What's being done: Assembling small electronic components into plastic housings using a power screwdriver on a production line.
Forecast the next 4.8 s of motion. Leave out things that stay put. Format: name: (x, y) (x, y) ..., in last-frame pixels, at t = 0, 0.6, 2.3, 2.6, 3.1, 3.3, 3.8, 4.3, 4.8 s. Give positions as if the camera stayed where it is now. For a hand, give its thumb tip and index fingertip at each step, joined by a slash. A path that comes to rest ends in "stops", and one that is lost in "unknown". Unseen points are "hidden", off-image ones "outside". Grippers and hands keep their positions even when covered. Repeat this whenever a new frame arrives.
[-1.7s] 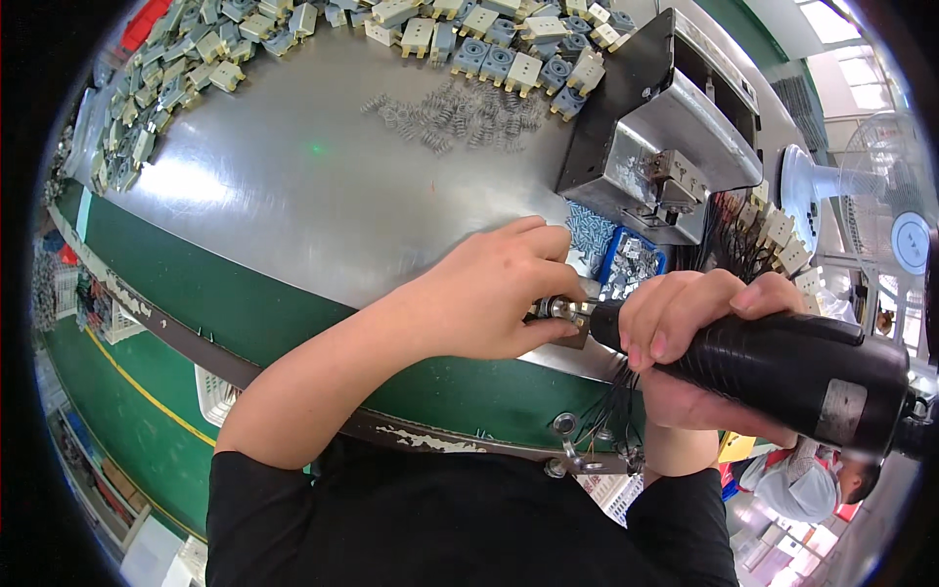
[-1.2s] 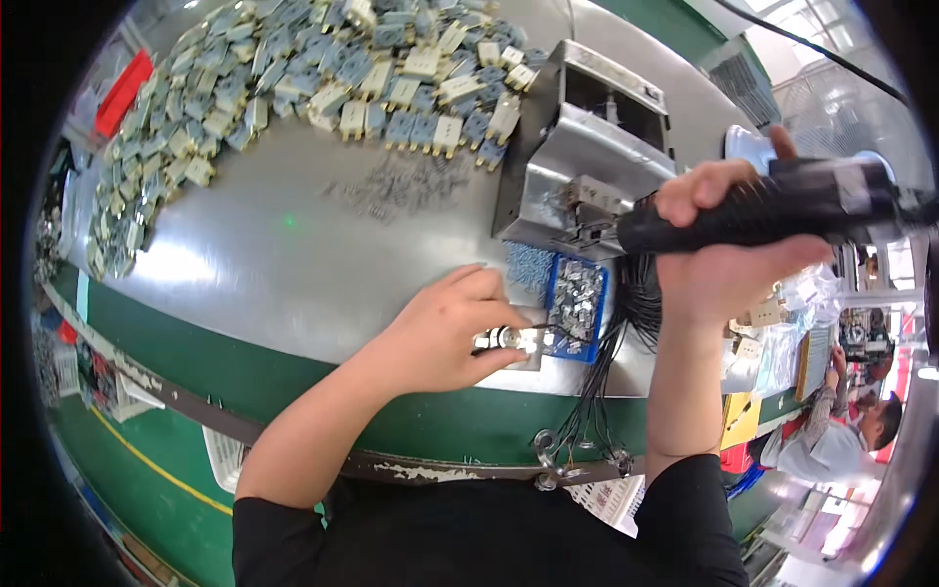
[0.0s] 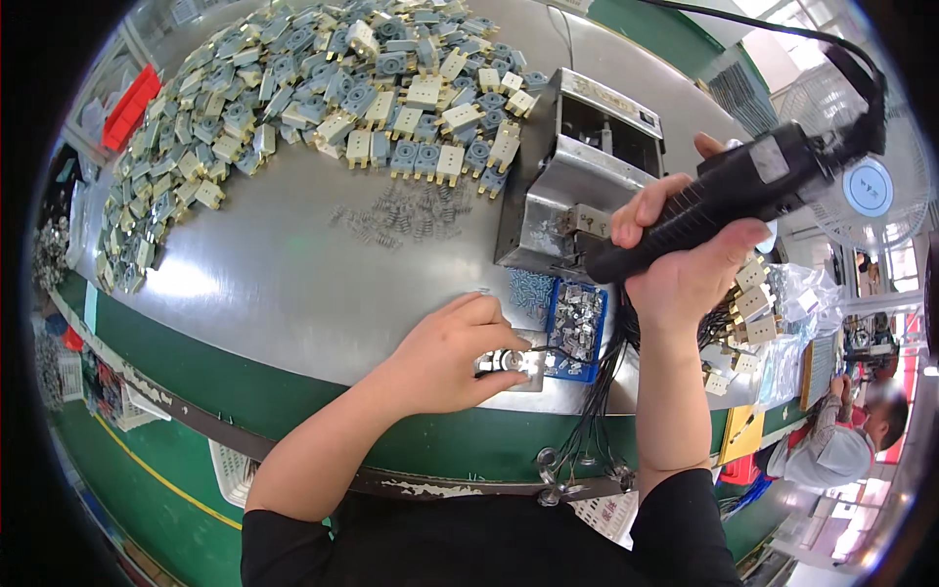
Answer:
black electric screwdriver: (712, 203) (675, 303) (663, 230) (692, 216) stops
cream and grey housing with metal cap and wire: (505, 361) (507, 357) (512, 373) (512, 382) (692, 366) (743, 358) (748, 366) stops
round metal cap with black wire: hidden hidden hidden hidden (615, 464) (615, 464) (615, 464) (603, 460) (646, 472)
left hand: (513, 378)/(520, 347) (521, 378)/(512, 350) (515, 376)/(529, 345) (515, 395)/(520, 376) (558, 579)/(563, 542) unknown
right hand: (784, 246)/(695, 131) (749, 386)/(621, 185) (677, 311)/(643, 176) (635, 375)/(657, 313) (660, 362)/(684, 345) (731, 343)/(765, 346) (723, 384)/(730, 385) (591, 407)/(606, 406) (625, 396)/(627, 386)

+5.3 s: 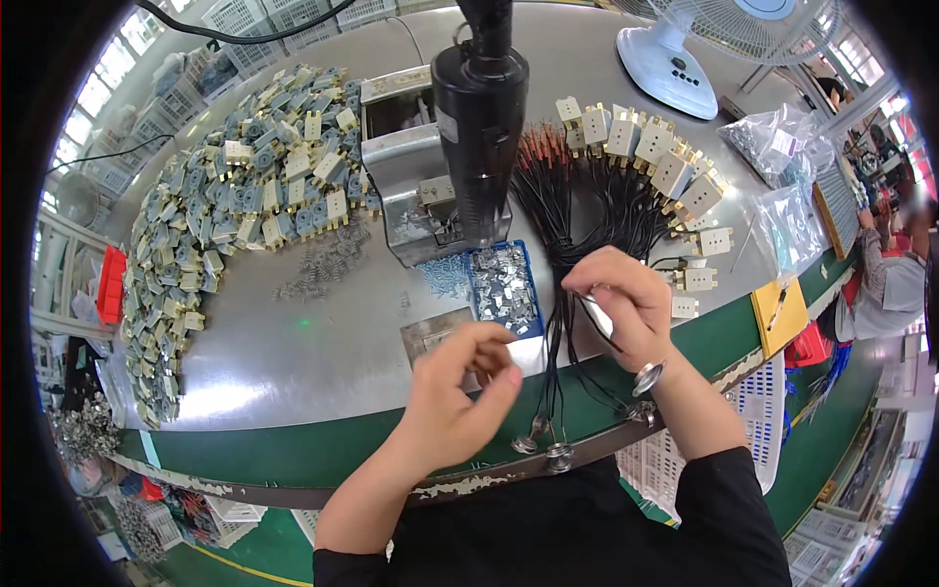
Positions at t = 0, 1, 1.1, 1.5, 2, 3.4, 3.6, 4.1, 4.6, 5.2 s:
round metal cap with black wire: (647, 379) (447, 374) (452, 378) (483, 339) (506, 349) (478, 314) (490, 333) (484, 325) (484, 341) (491, 343)
left hand: (518, 381)/(513, 341) (476, 382)/(465, 385) (481, 389)/(471, 385) (488, 350)/(490, 328) (506, 365)/(516, 338) (478, 328)/(482, 313) (487, 343)/(510, 344) (502, 336)/(497, 324) (484, 354)/(499, 347) (261, 240)/(237, 232)
right hand: (593, 295)/(566, 286) (503, 366)/(488, 348) (510, 366)/(487, 349) (522, 348)/(511, 336) (532, 352)/(529, 339) (523, 330)/(494, 300) (534, 339)/(503, 319) (531, 339)/(494, 310) (522, 348)/(491, 320) (529, 317)/(524, 308)

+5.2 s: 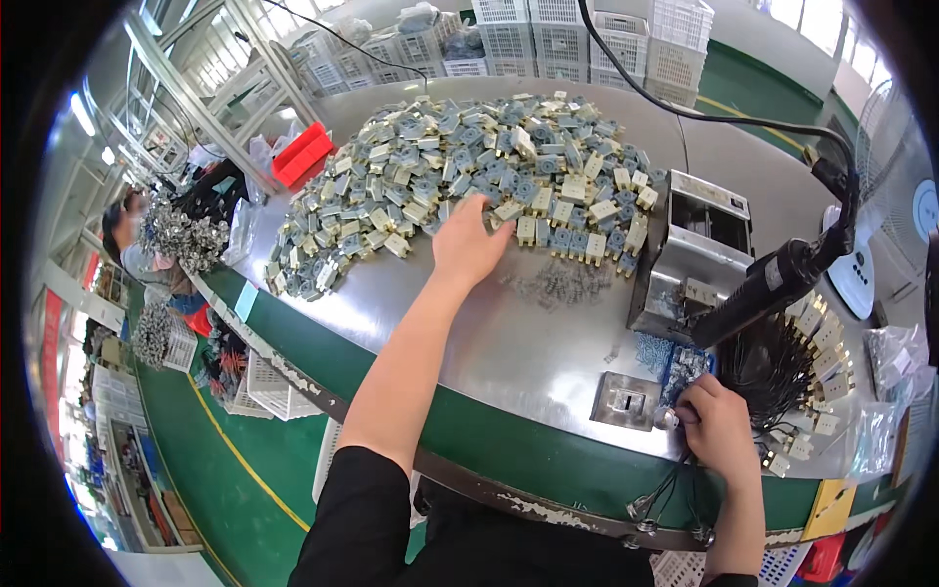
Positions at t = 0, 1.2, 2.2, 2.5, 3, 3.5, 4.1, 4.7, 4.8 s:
cream and grey plastic housing: (499, 223) (617, 400) stops
round metal cap with black wire: (666, 418) (686, 434) (674, 433) (682, 432) (683, 424) (678, 399) (657, 382) (679, 387) (676, 387)
small metal coil spring: (612, 355) (612, 355) (613, 343) (610, 336) (631, 370) hidden hidden hidden hidden
left hand: (507, 226)/(486, 205) (618, 425)/(627, 389) (611, 351)/(617, 336) (608, 335)/(620, 334) (633, 361)/(630, 354) (666, 392)/(662, 388) (586, 342)/(595, 332) (626, 415)/(631, 400) (626, 417)/(630, 399)
right hand: (686, 414)/(687, 406) (697, 412)/(698, 402) (697, 429)/(686, 413) (695, 421)/(688, 403) (693, 414)/(681, 397) (687, 404)/(678, 384) (660, 393)/(657, 374) (695, 402)/(694, 391) (691, 403)/(691, 391)

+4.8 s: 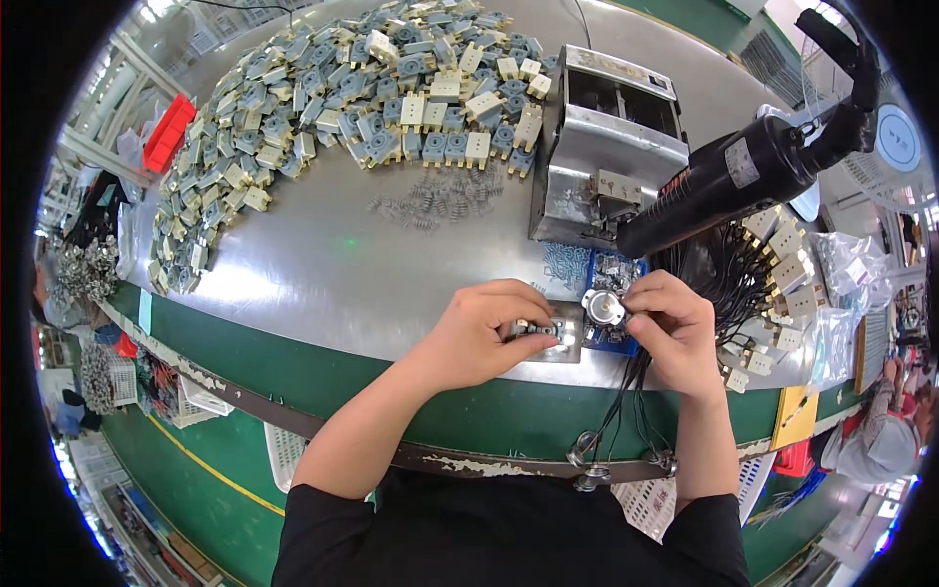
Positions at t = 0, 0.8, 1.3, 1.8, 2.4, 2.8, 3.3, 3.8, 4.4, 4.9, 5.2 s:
black electric screwdriver: (719, 185) (719, 185) (719, 185) (719, 185) (719, 185) (719, 185) (719, 185) (719, 185) (719, 185) (708, 181) (707, 168)
round metal cap with black wire: (603, 307) (596, 306) (550, 333) (546, 333) (553, 337) (550, 333) stops
left hand: (547, 347)/(548, 326) (591, 334)/(599, 290) (549, 351)/(547, 314) (549, 353)/(556, 321) (548, 356)/(553, 324) (548, 353)/(554, 324) (551, 351)/(556, 321) (551, 351)/(552, 319) (552, 350)/(557, 313) stops
right hand: (626, 325)/(623, 310) (616, 318)/(609, 301) (588, 337)/(571, 324) (591, 347)/(572, 330) (600, 339)/(579, 328) (603, 328)/(580, 314) (591, 317)/(580, 313) (575, 313)/(561, 283) (576, 324)/(572, 281) (769, 241)/(746, 146) (813, 205)/(670, 105)

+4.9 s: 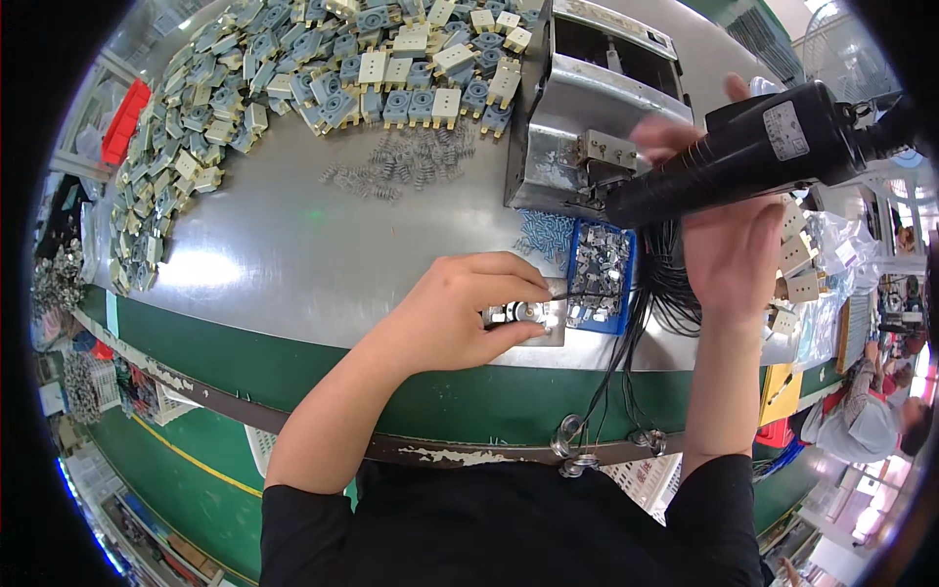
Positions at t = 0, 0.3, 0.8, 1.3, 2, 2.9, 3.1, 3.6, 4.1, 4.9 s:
black electric screwdriver: (737, 154) (752, 145) (793, 138) (759, 111) (754, 250) (733, 337) (721, 346) (806, 216) (770, 127) (757, 229)
right hand: (798, 231)/(765, 119) (855, 203)/(689, 62) (885, 208)/(769, 45) (851, 150)/(733, 37) (852, 336)/(691, 111) (770, 459)/(700, 254) (743, 473)/(681, 268) (900, 339)/(834, 87) (860, 172)/(757, 44) (872, 307)/(698, 66)

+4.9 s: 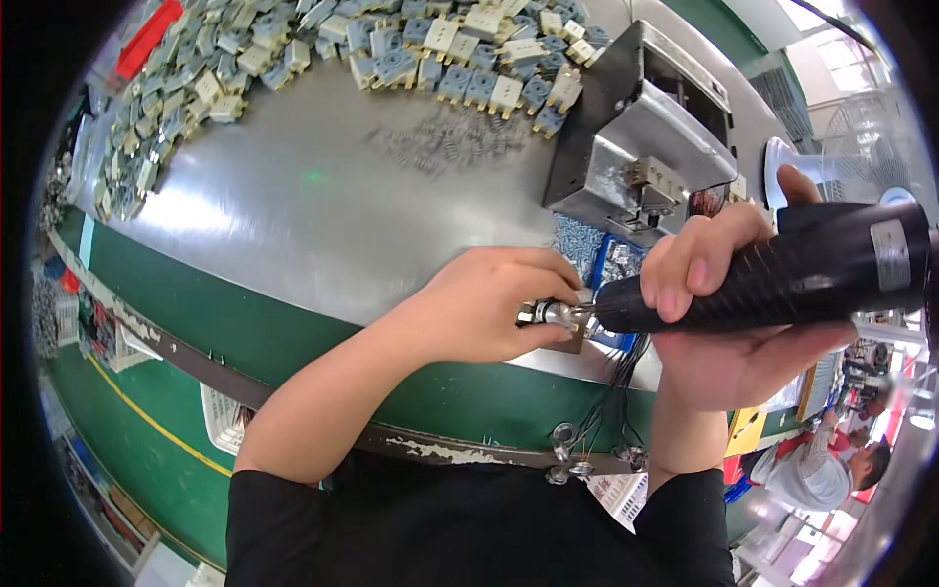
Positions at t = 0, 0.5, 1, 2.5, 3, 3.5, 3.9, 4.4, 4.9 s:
black electric screwdriver: (778, 276) (750, 292) (746, 311) (722, 237) (771, 205) stops
cream and grey plastic housing: (549, 314) (547, 316) (545, 315) (548, 344) (570, 344) (732, 354) (755, 351) (779, 330) hidden
round metal cap with black wire: (558, 313) (557, 315) (554, 312) (554, 342) (571, 339) (726, 359) hidden hidden hidden
round metal cap with black wire: hidden hidden hidden (561, 454) (561, 454) (561, 454) (561, 454) (556, 450) (558, 333)
left hand: (559, 334)/(568, 303) (560, 340)/(562, 307) (558, 340)/(559, 305) (554, 358)/(562, 336) (571, 359)/(568, 340) (582, 407)/(579, 363) (562, 471)/(586, 433) (574, 471)/(584, 447) (586, 360)/(568, 315)
right hand: (869, 347)/(776, 138) (828, 379)/(738, 157) (799, 412)/(723, 174) (697, 336)/(696, 240) (583, 360)/(593, 323) (706, 343)/(738, 346) (745, 347)/(757, 370) (744, 346)/(757, 369) (616, 366)/(624, 324)

